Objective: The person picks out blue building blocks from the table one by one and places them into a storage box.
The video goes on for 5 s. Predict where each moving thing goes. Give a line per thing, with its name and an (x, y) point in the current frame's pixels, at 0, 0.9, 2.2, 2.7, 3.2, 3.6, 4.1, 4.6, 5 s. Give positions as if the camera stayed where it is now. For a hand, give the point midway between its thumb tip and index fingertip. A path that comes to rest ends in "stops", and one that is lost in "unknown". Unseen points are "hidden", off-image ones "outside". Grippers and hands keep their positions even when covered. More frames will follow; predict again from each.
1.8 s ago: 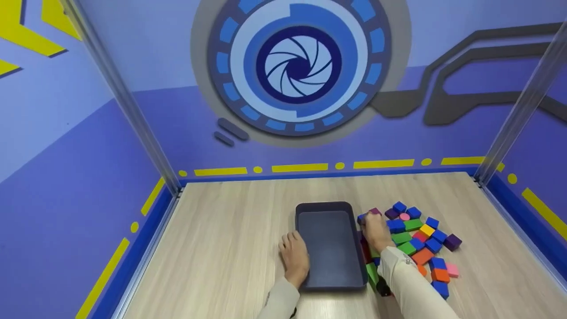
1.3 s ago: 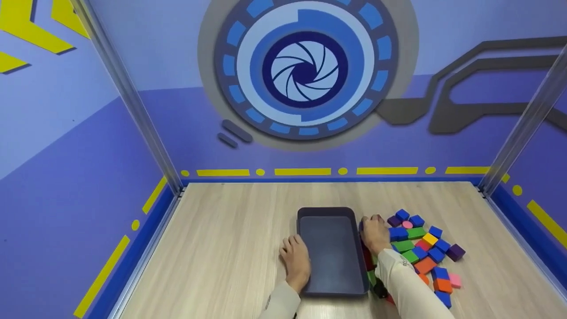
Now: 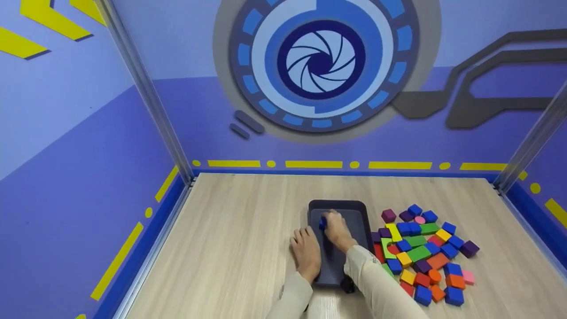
blue cube block: (404, 229) (404, 229) (405, 227) (390, 213) (356, 221) (331, 227) stops
left hand: (312, 234) (312, 234) (316, 238) (316, 246) stops

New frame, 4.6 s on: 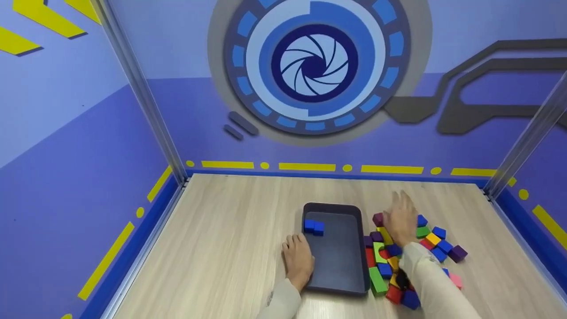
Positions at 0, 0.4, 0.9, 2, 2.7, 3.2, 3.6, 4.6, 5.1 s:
blue cube block: (404, 215) (403, 216) (402, 217) (365, 205) (330, 225) stops
blue cube block: (405, 234) (405, 234) (405, 234) (405, 234) (405, 234) (405, 234) (405, 234) (403, 233) (384, 214)
right hand: (389, 205) (394, 219) (395, 228) (371, 206) (335, 225) (336, 225) (384, 225) (404, 233) (386, 216)

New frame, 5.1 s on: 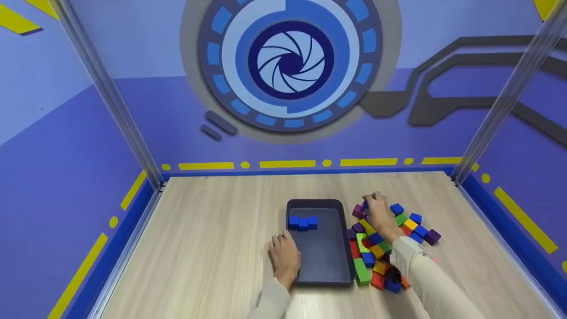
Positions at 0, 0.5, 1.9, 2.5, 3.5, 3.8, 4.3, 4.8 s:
blue cube block: (365, 206) (334, 210) (322, 222) stops
blue cube block: (397, 209) (397, 209) (397, 209) (383, 220) (339, 221) (333, 224) stops
right hand: (367, 207) (337, 212) unknown

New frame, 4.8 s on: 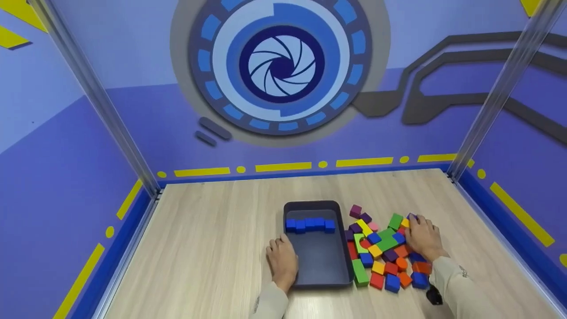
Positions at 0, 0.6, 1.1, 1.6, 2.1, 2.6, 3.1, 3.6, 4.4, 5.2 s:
blue cube block: (413, 217) (415, 224) (415, 223) (365, 210) (306, 237) (302, 239) stops
blue cube block: (374, 238) (374, 238) (374, 238) (374, 238) hidden hidden hidden (371, 237) (337, 221) (316, 237)
right hand: (410, 224) (417, 227) (414, 226) (365, 213) (309, 238) (317, 234) (369, 240) (371, 237) (337, 222) (319, 238)

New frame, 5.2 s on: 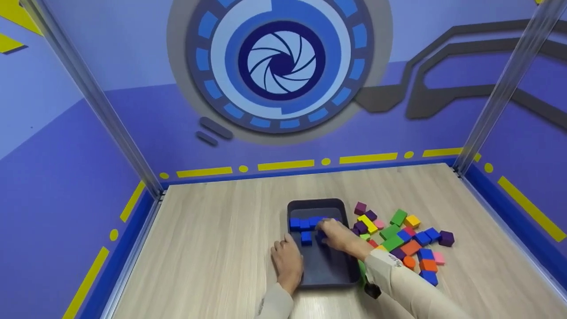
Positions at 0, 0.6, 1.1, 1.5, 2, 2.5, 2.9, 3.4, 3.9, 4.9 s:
blue cube block: (404, 236) (404, 236) (402, 236) (401, 236) (395, 225) (356, 218) (335, 231) (327, 237) stops
right hand: (323, 237) (340, 226) (398, 237) (403, 244) (396, 227) (359, 220) (337, 232) (329, 240) (350, 230) (417, 241)

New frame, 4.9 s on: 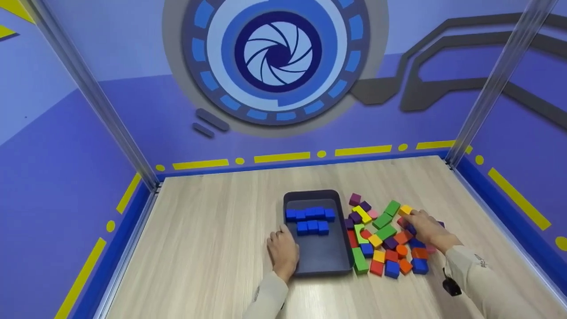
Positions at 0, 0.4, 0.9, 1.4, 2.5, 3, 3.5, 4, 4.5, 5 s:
blue cube block: (411, 228) (410, 225) (383, 209) (340, 222) (332, 227) (332, 227) (332, 227) (332, 227) (332, 227) hidden
blue cube block: (423, 225) (423, 225) (423, 225) (423, 225) (423, 225) (421, 226) (419, 224) (379, 200) (331, 218) (315, 235)
right hand: (410, 231) (409, 229) (384, 210) (340, 224) (370, 213) (421, 228) (419, 223) (378, 202) (330, 220) (315, 238)

